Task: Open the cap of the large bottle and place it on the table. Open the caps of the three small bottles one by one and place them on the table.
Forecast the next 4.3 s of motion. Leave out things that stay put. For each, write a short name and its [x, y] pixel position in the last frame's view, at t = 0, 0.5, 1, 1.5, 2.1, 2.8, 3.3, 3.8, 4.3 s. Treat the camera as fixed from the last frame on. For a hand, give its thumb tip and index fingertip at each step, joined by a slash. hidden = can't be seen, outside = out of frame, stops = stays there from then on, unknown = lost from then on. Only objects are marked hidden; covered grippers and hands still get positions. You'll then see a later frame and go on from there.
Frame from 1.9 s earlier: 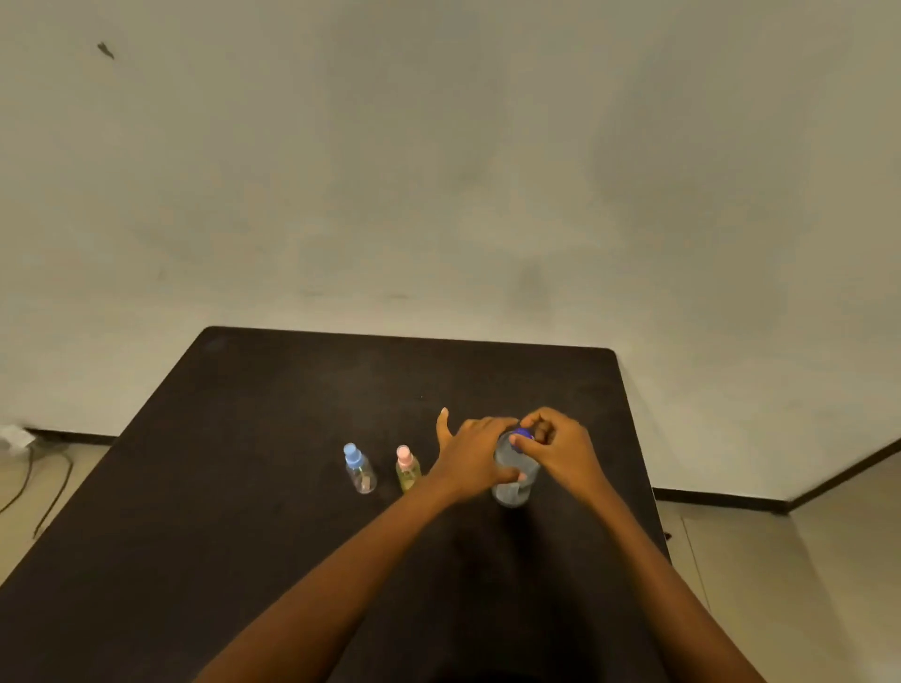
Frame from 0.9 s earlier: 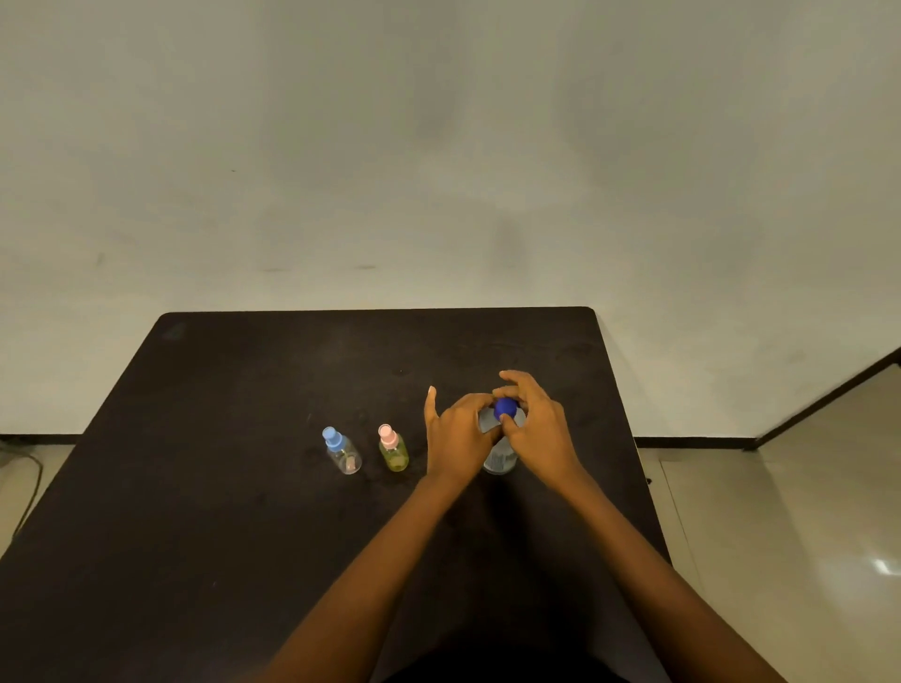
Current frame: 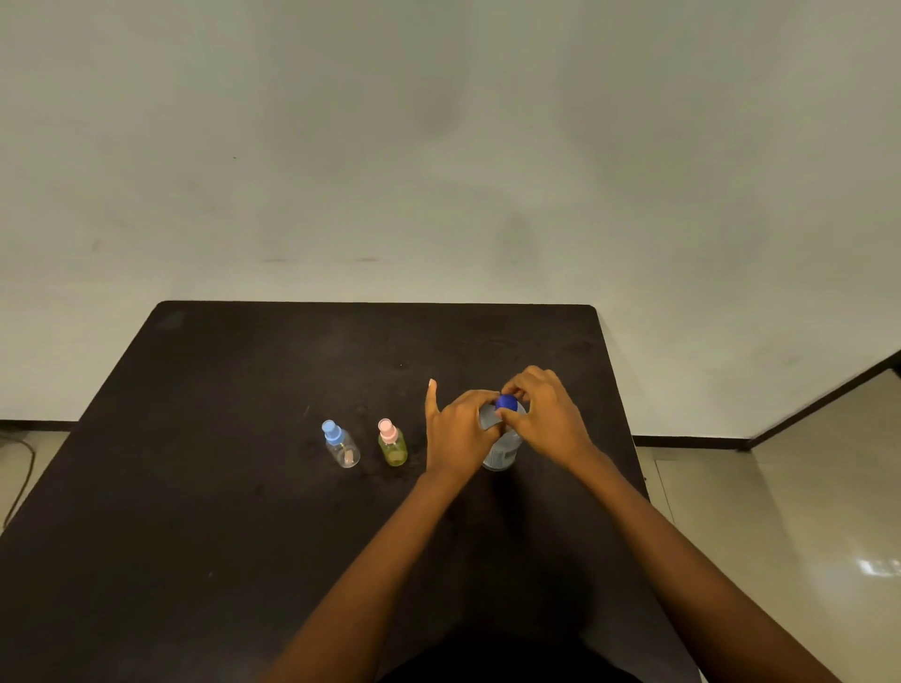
dark blue screw cap: [507, 403] [508, 402] [509, 402] [508, 402] [507, 401] [512, 400] [551, 413] [552, 453] [553, 459]
left hand: [506, 413]/[498, 394] [506, 412]/[499, 392] [508, 415]/[499, 394] [509, 413]/[499, 393] [507, 412]/[495, 393] [506, 413]/[499, 392] [508, 416]/[496, 391] [508, 417]/[496, 393] [455, 431]/[436, 391]
right hand: [496, 408]/[502, 393] [495, 406]/[503, 394] [494, 406]/[506, 393] [493, 406]/[505, 390] [499, 409]/[499, 395] [494, 410]/[503, 390] [546, 404]/[548, 400] [546, 461]/[551, 449] [544, 415]/[547, 392]

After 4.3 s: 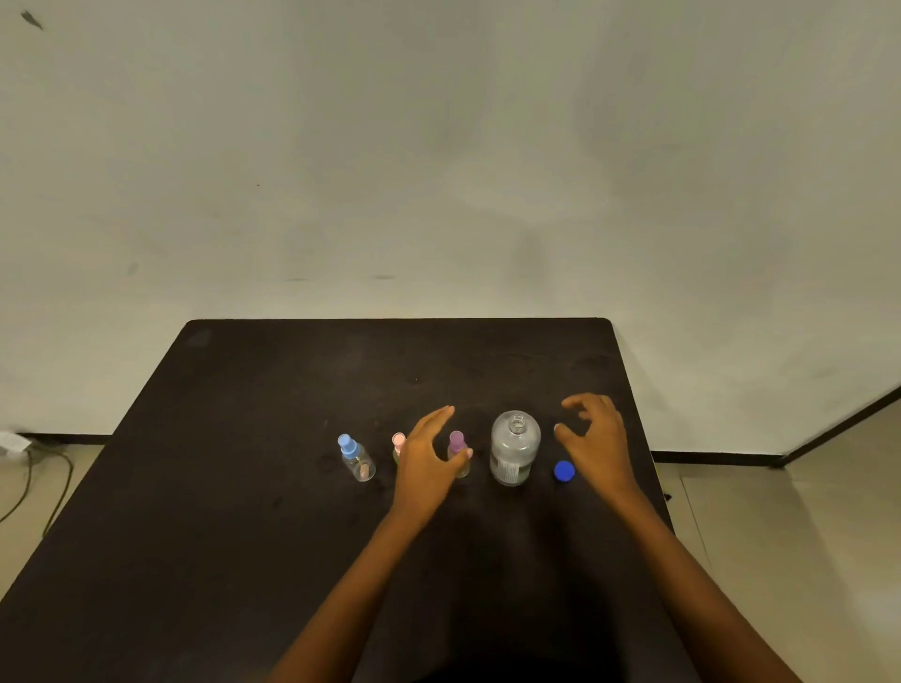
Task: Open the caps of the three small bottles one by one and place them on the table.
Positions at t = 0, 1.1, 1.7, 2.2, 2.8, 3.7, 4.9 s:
purple spray top: [458, 441] [437, 429] [443, 427] [448, 425] [447, 431] [441, 431] [430, 429]
small pale-tinted bottle: [462, 466] [467, 475] [473, 477] [473, 477] [474, 483] [470, 485] [457, 490]
left hand: [467, 445]/[448, 405] [445, 440]/[449, 434] [458, 442]/[465, 426] [458, 443]/[432, 386] [455, 449]/[423, 390] [458, 437]/[406, 390] [447, 442]/[418, 393]
right hand: [556, 429]/[559, 406] [450, 488]/[452, 456] [449, 493]/[463, 465] [451, 490]/[464, 466] [451, 496]/[463, 470] [449, 502]/[462, 473] [439, 506]/[447, 476]

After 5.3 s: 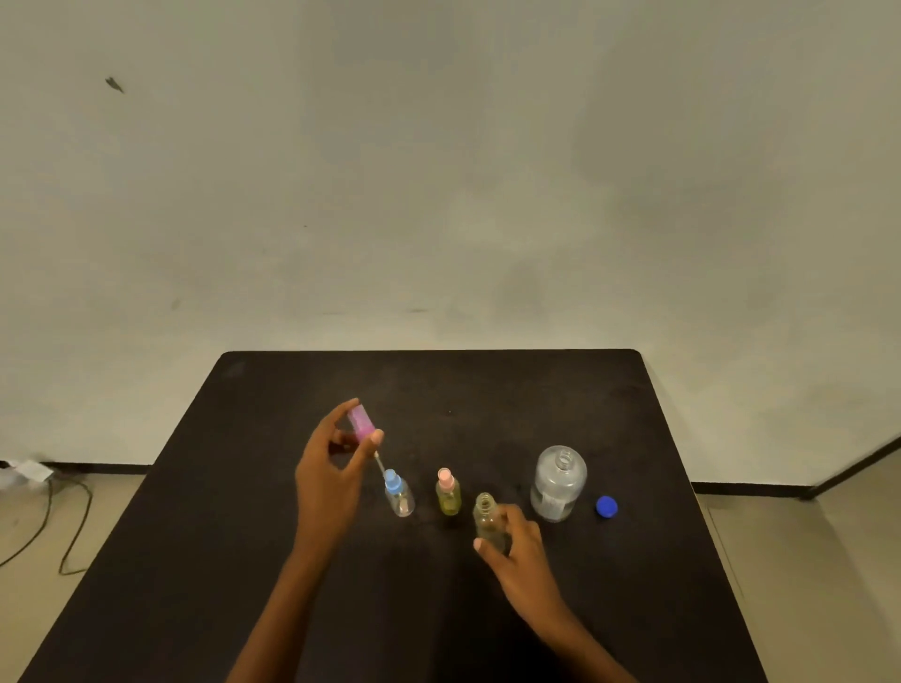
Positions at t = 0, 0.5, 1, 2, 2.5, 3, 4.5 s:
purple spray top: [362, 424] [336, 531] [333, 529] [313, 534] stops
small pale-tinted bottle: [490, 521] [483, 492] [480, 490] [480, 490] hidden hidden hidden
light pink spray top: [445, 477] [445, 477] [445, 477] [447, 477] [422, 480] [399, 460] [405, 446]
small yellow bottle: [449, 499] [449, 499] [449, 499] [445, 501] [424, 522] [424, 535] [446, 503]
left hand: [378, 434]/[358, 398] [355, 533]/[350, 511] [357, 535]/[350, 510] [306, 511]/[311, 506] [337, 477]/[343, 466] [408, 471]/[437, 458] [440, 453]/[428, 452]
right hand: [474, 539]/[481, 513] [479, 506]/[486, 488] [477, 530]/[516, 494] [431, 499]/[446, 483] [409, 517]/[425, 498] [402, 515]/[400, 487] [409, 499]/[431, 466]

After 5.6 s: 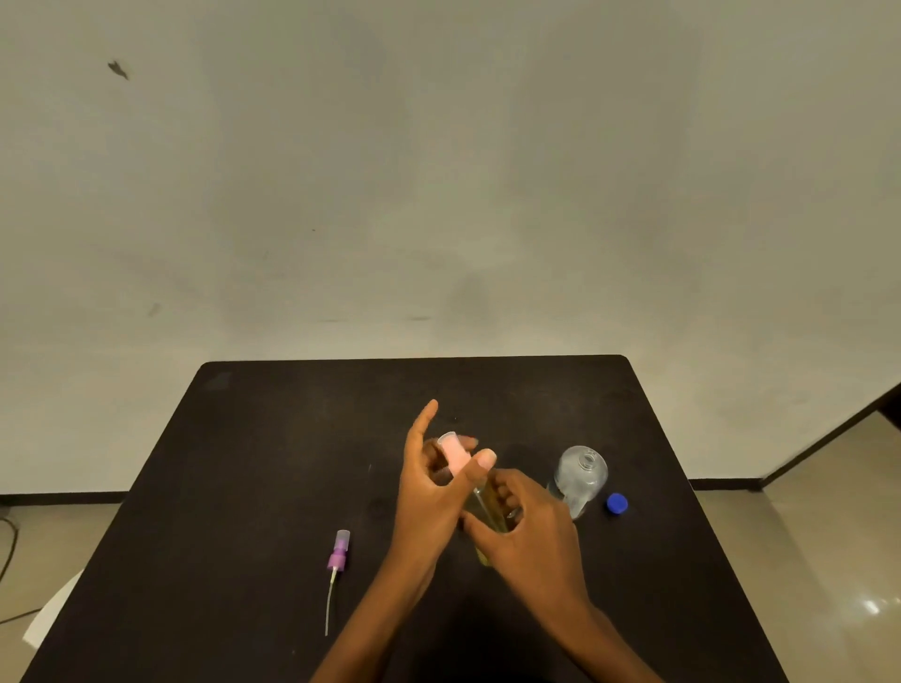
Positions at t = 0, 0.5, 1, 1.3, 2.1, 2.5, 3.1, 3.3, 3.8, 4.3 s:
light pink spray top: [455, 453] [460, 454] [463, 455] [467, 454] [457, 461] [462, 458] [407, 440] [368, 446] [288, 563] [285, 569]
small yellow bottle: [487, 515] [487, 519] [488, 520] [485, 518] [479, 530] [476, 527] [466, 536] [460, 543] [465, 506] [457, 499]
left hand: [498, 446]/[443, 396] [494, 469]/[431, 398] [495, 477]/[433, 401] [469, 458]/[443, 410] [488, 478]/[446, 416] [465, 468]/[449, 421] [424, 446]/[400, 417] [376, 441]/[363, 434] [298, 570]/[289, 548] [302, 574]/[294, 551]
right hand: [452, 514]/[472, 482] [451, 517]/[475, 481] [451, 518]/[476, 487] [451, 515]/[476, 491] [444, 526]/[470, 506] [446, 521]/[464, 497] [435, 540]/[455, 509] [433, 547]/[448, 515] [460, 518]/[459, 497] [450, 513]/[456, 485]

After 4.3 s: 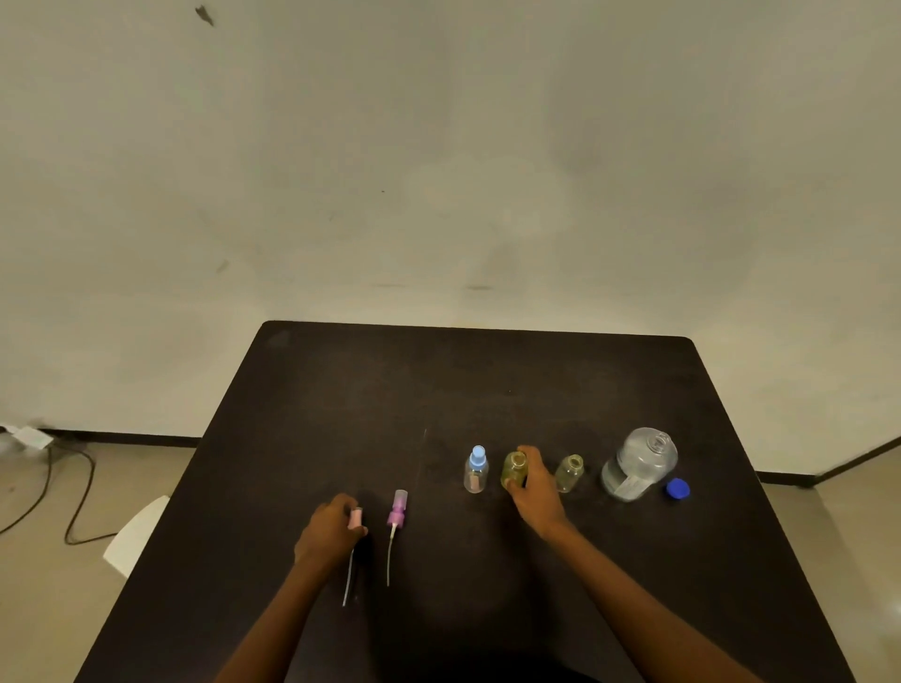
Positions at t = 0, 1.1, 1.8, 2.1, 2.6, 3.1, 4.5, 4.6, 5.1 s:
light blue spray top: [477, 456] [485, 436] [528, 438] [535, 427] [547, 413] [540, 412] [569, 409] stops
small clear bottle: [474, 477] [472, 464] [555, 515] [562, 499] [562, 492] [558, 488] [579, 470] stops
left hand: [364, 527]/[355, 505] [335, 496]/[308, 478] [534, 437]/[542, 424] [535, 429]/[549, 417] [552, 428]/[564, 412] [549, 423]/[557, 410] [565, 431]/[550, 361] [567, 437]/[551, 361] [584, 432]/[551, 353]
right hand: [509, 483]/[514, 456] [478, 446]/[482, 434] [520, 460]/[511, 455] [549, 480]/[529, 474] [554, 479]/[537, 461] [540, 477]/[539, 460] [537, 481]/[539, 468] stops

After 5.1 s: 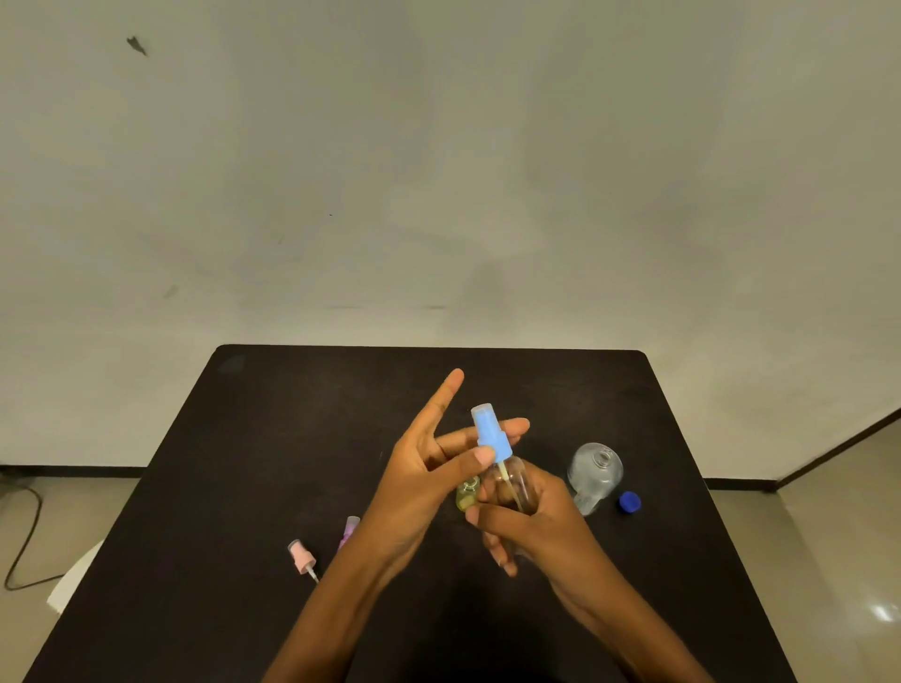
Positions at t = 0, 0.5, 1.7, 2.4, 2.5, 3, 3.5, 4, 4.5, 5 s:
light blue spray top: [491, 434] [486, 437] [479, 437] [486, 437] [489, 435] [479, 442] [425, 423] [308, 483] [264, 549] [270, 546]
small clear bottle: [510, 494] [505, 498] [501, 503] [500, 500] [501, 500] [497, 506] [481, 519] [456, 552] [415, 485] [413, 484]
left hand: [500, 455]/[474, 376] [501, 462]/[473, 376] [508, 472]/[482, 385] [506, 444]/[490, 390] [502, 452]/[472, 385] [503, 455]/[482, 391] [440, 428]/[420, 395] [316, 482]/[310, 464] [275, 553]/[269, 537] [282, 550]/[274, 536]
right hand: [463, 508]/[472, 494] [457, 511]/[464, 498] [451, 516]/[460, 506] [455, 514]/[463, 506] [455, 514]/[464, 502] [451, 520]/[460, 512] [433, 544]/[457, 534] [427, 543]/[435, 534] [401, 497]/[408, 485] [400, 502]/[412, 472]

